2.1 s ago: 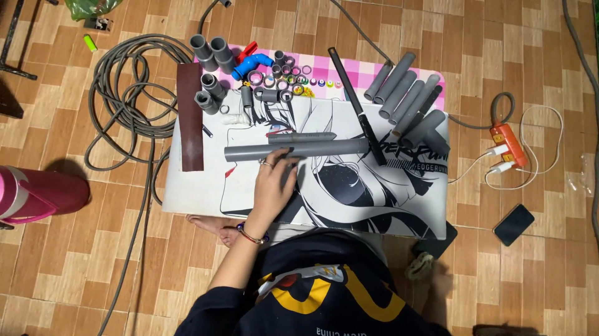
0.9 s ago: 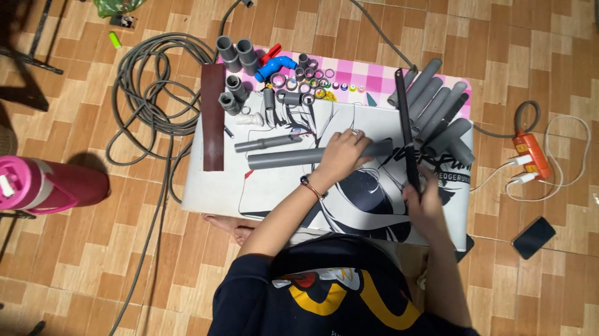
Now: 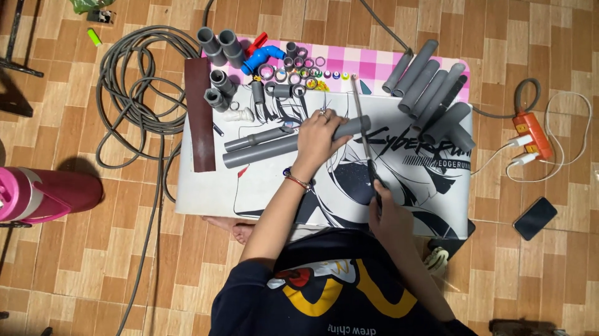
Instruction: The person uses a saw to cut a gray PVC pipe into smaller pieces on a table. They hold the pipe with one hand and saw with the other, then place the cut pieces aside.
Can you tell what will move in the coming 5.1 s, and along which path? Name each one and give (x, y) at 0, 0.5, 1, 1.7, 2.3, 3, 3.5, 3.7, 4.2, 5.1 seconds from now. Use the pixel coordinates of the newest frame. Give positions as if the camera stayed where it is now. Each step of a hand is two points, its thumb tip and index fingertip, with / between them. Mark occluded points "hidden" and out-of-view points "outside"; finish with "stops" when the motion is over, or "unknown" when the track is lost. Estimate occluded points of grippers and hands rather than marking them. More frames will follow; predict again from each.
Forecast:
hand saw with black taped handle: (367, 149) (363, 155) (362, 152) (363, 158) (359, 135) (357, 142) (356, 130) (354, 125) (355, 139) (353, 132)
right hand: (378, 202)/(378, 182) (372, 201)/(371, 183) (371, 199)/(368, 180) (371, 209)/(370, 194) (369, 189)/(370, 174) (370, 197)/(367, 182) (370, 187)/(368, 172) (366, 187)/(366, 172) (367, 196)/(365, 181) (367, 194)/(365, 177)

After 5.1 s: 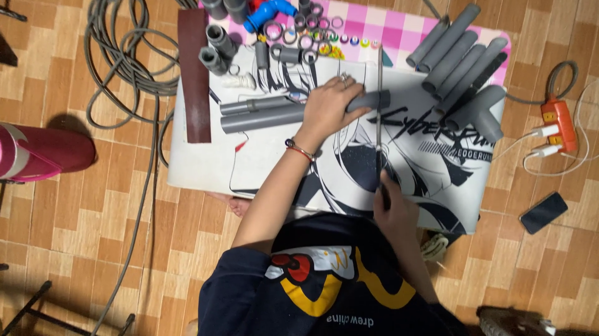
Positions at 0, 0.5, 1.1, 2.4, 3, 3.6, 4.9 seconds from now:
hand saw with black taped handle: (379, 128) (379, 123) (380, 103) (380, 119) (382, 109) stops
left hand: (369, 113)/(360, 99) (367, 110)/(356, 98) (368, 108)/(356, 97) (371, 111)/(358, 100) (373, 110)/(359, 100) (374, 106)/(359, 95) (377, 99)/(359, 96)
right hand: (379, 187)/(380, 169) (382, 181)/(382, 161) (379, 169)/(378, 147) (381, 179)/(381, 154) (381, 175)/(382, 148) (382, 174)/(382, 147) (381, 178)/(389, 151)

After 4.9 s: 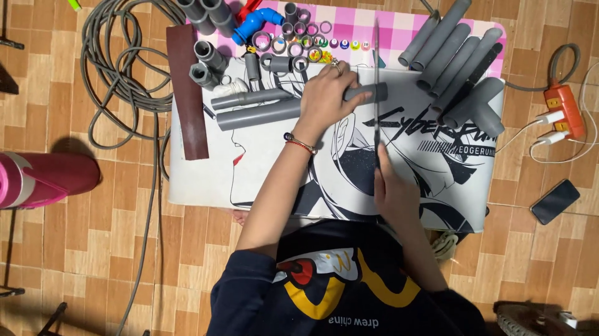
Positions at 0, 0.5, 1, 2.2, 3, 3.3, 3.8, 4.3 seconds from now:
hand saw with black taped handle: (376, 100) (375, 114) (377, 124) (379, 128) (379, 112) (381, 94) (380, 102) (380, 114)
left hand: (370, 93)/(351, 91) (355, 80)/(349, 80) (352, 84)/(346, 82) (349, 90)/(343, 89) (348, 86)/(341, 92) (352, 90)/(344, 95) (350, 96)/(344, 97) (350, 87)/(343, 93)
right hand: (379, 173)/(385, 145) (382, 185)/(385, 158) (381, 190)/(379, 163) (384, 196)/(381, 169) (382, 183)/(387, 155) (382, 166)/(388, 141) (379, 172)/(380, 145) (380, 180)/(381, 153)

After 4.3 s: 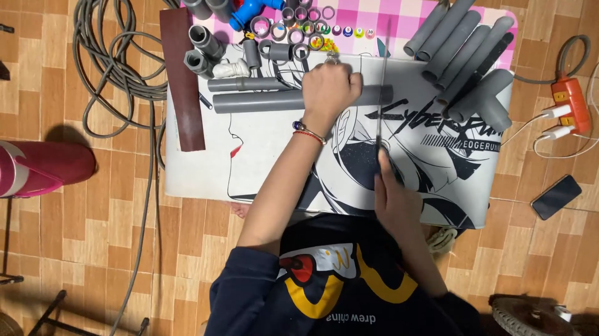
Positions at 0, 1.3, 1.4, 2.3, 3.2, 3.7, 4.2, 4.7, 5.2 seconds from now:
long gray PVC pipe: (303, 99) (302, 102) (302, 102) (363, 85) (340, 71) (342, 72) (349, 110) (329, 65) (270, 59)
hand saw with black taped handle: (382, 105) (390, 117) (389, 119) (444, 22) (417, 24) (404, 34) (406, 52) (423, 29) (451, 14)
left hand: (351, 76)/(344, 82) (350, 75)/(340, 81) (349, 75)/(340, 80) (349, 103)/(356, 72) (335, 82)/(331, 49) (330, 82)/(333, 53) (326, 133)/(338, 92) (327, 86)/(314, 47) (278, 79)/(256, 47)
right hand: (380, 174)/(382, 146) (406, 176)/(413, 147) (400, 182)/(409, 151) (442, 99)/(450, 66) (415, 113)/(427, 79) (406, 127)/(417, 96) (401, 149)/(405, 141) (413, 127)/(427, 97) (427, 119)/(446, 92)

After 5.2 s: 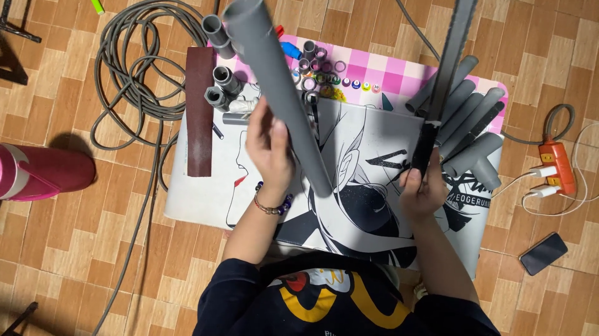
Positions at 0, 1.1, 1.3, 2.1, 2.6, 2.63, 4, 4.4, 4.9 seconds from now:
long gray PVC pipe: (285, 105) (51, 190) (95, 186) (144, 195) (120, 150) (118, 146) outside outside outside
hand saw with black taped handle: (444, 84) (424, 80) (417, 79) (430, 84) (437, 78) (438, 77) (412, 69) (393, 94) (418, 90)
left hand: (291, 122)/(275, 93) (71, 188)/(35, 183) (109, 188)/(81, 184) (158, 200)/(166, 206) (133, 163)/(141, 158) (132, 158)/(139, 152) (131, 15)/outside (122, 11)/outside (113, 0)/outside
right hand: (420, 169)/(438, 147) (414, 167)/(427, 141) (412, 164)/(421, 139) (423, 157)/(436, 134) (427, 158)/(441, 133) (427, 158)/(441, 133) (403, 159)/(417, 136) (394, 162)/(387, 154) (398, 164)/(392, 161)

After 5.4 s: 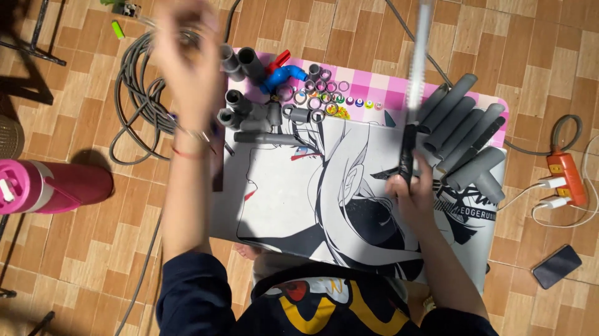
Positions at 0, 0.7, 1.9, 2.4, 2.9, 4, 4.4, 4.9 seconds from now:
hand saw with black taped handle: (415, 98) (389, 107) (361, 112) (354, 118) (357, 117) (354, 119) (359, 113) (391, 104)
short gray PVC pipe piece: (296, 113) (299, 117) (356, 138) (354, 138) (355, 139) (352, 137) (350, 134) (342, 124)
left hand: (216, 24)/(196, 6) (317, 131)/(315, 116) (341, 136)/(356, 124) (344, 143)/(356, 129) (345, 142)/(358, 133) (343, 134)/(356, 127) (349, 137)/(344, 124) (345, 133)/(334, 119)
right hand: (399, 180)/(413, 154) (413, 183)/(404, 169) (395, 179)/(382, 180) (392, 181)/(381, 184) (390, 181)/(378, 188) (393, 180)/(381, 189) (395, 178)/(382, 180) (401, 180)/(399, 163)

